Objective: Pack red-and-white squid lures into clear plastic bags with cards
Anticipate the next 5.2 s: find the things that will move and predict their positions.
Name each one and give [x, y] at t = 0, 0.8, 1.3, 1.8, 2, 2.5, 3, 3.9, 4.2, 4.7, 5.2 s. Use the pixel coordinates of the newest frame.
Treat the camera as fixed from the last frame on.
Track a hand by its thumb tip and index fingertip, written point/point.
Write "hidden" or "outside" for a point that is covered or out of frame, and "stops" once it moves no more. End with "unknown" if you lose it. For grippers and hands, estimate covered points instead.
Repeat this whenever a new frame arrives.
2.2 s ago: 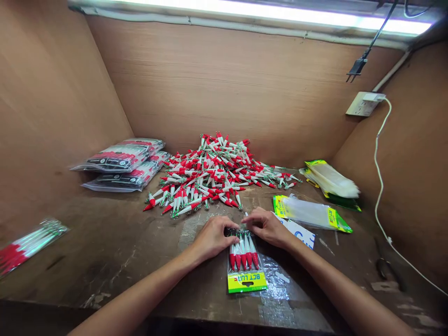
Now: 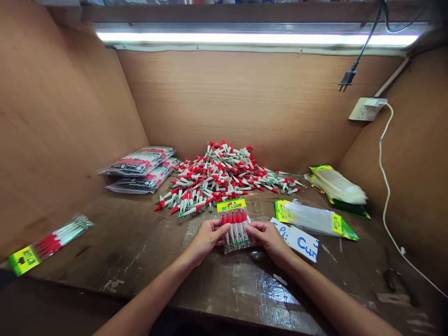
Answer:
clear bag of lures with yellow header: [234, 226] [234, 230] [85, 247] [88, 223] [92, 221] stops
folded white card with blue lettering: [297, 240] [297, 240] [297, 240] [297, 240] [297, 240] [297, 240] [303, 225] [230, 232] [232, 234] [234, 235] [228, 219]
left hand: [232, 225]/[236, 224] [228, 224]/[233, 224] [89, 234]/[90, 227] [99, 225]/[84, 216] [136, 209]/[126, 194] [213, 207]/[214, 207] [216, 213]/[221, 210] [239, 255]/[242, 223] [233, 254]/[240, 228] [232, 255]/[247, 245] [220, 242]/[230, 214]
right hand: [248, 226]/[241, 228] [250, 226]/[245, 222] [251, 227]/[250, 218] [267, 230]/[261, 227] [294, 212]/[289, 209] [264, 190]/[261, 192] [323, 240]/[308, 214] [256, 182]/[256, 175] [260, 167]/[263, 169] [271, 195]/[269, 193] [276, 199]/[277, 200]

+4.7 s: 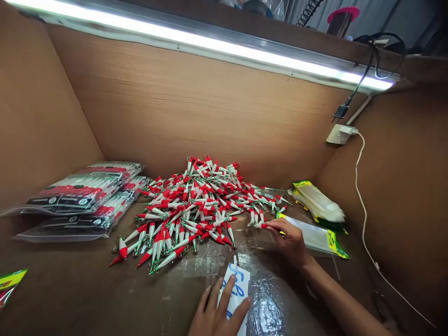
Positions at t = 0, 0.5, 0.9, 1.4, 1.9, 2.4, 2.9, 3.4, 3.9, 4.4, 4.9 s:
folded white card with blue lettering: [234, 297] [230, 281] [223, 285] [228, 296] [230, 296] [230, 296] [228, 295] [227, 298] [229, 293] stops
red-and-white squid lure: [262, 225] [266, 231] [253, 268] [237, 300] stops
red-and-white squid lure: hidden [261, 246] [261, 246] [261, 246] [260, 254] [248, 261] [255, 256] [252, 264] [247, 272] [239, 279] [237, 278]
left hand: [229, 317]/[247, 298] [214, 304]/[224, 260] [201, 313]/[220, 263] [205, 319]/[230, 273] [207, 320]/[231, 273] [209, 319]/[230, 273] [209, 323]/[227, 274] [209, 324]/[228, 274] [208, 322]/[223, 262] [210, 320]/[226, 264] [212, 319]/[228, 265]
right hand: [269, 228]/[266, 224] [274, 230]/[273, 230] [259, 258]/[258, 261] [242, 286]/[240, 287] [257, 261]/[248, 247] [257, 254]/[253, 253] [269, 263]/[268, 263] [267, 270]/[264, 266] [259, 263]/[258, 266] [256, 260]/[252, 260] [244, 278]/[242, 278]

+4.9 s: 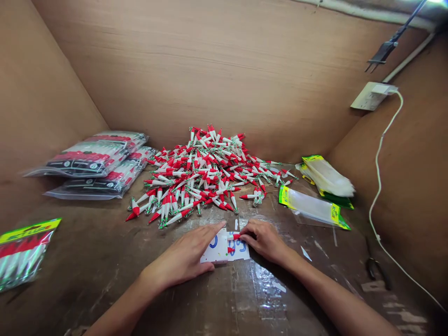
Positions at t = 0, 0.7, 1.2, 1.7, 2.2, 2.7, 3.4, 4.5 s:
red-and-white squid lure: [234, 237] [232, 250] stops
red-and-white squid lure: hidden hidden [258, 201] [256, 212] [267, 191] [267, 193] [260, 202] [238, 233]
right hand: [241, 237]/[240, 237] [247, 198]/[243, 192] [269, 196]/[266, 192] [264, 212]/[261, 211] [272, 197]/[272, 197] [274, 197]/[272, 195] [274, 209]/[272, 205] [248, 233]/[247, 234]

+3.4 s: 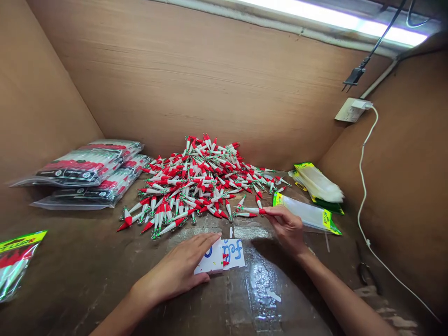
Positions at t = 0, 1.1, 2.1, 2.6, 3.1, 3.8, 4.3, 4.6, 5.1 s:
red-and-white squid lure: [253, 210] [233, 241] [230, 255] stops
red-and-white squid lure: [246, 215] [246, 215] [247, 215] [237, 240] [230, 245] [229, 244] [229, 246] [231, 244] [233, 245]
left hand: [204, 276]/[219, 237] [206, 276]/[221, 235] [206, 278]/[220, 236] [205, 278]/[219, 235] [207, 280]/[222, 237] [211, 283]/[226, 247] [217, 280]/[228, 244] stops
right hand: [268, 216]/[266, 213] [243, 242]/[242, 243] [254, 219]/[255, 219] [246, 242]/[247, 240] [233, 245]/[232, 243] [233, 246]/[233, 241] [232, 249]/[235, 246] [235, 247]/[238, 243] [236, 249]/[238, 245]

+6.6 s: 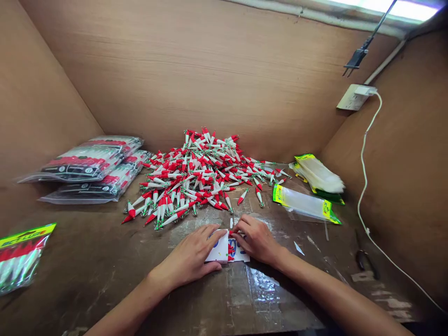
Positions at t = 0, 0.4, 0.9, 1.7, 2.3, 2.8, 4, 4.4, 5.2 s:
right hand: [235, 237]/[235, 235] [233, 241]/[234, 237] [247, 236]/[247, 233] [244, 237]/[244, 235] [233, 242]/[230, 235] [234, 240]/[232, 233] [239, 240]/[238, 238] [234, 242]/[234, 236] [232, 243]/[232, 241]

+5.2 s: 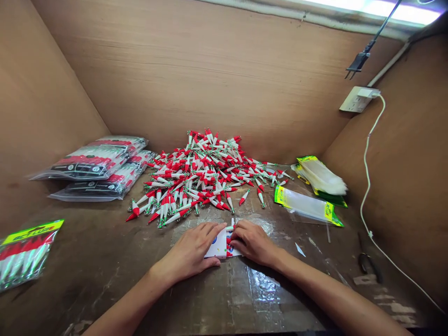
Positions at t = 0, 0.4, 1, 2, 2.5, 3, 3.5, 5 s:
red-and-white squid lure: [260, 197] [260, 197] [260, 197] [262, 195] [255, 212] [254, 215] [252, 220] [232, 225]
right hand: [233, 243]/[234, 240] [237, 233]/[234, 227] [231, 239]/[228, 236] [261, 197]/[258, 189] [256, 217]/[257, 210] [257, 218]/[258, 214] [253, 223]/[254, 218] [239, 228]/[234, 221]

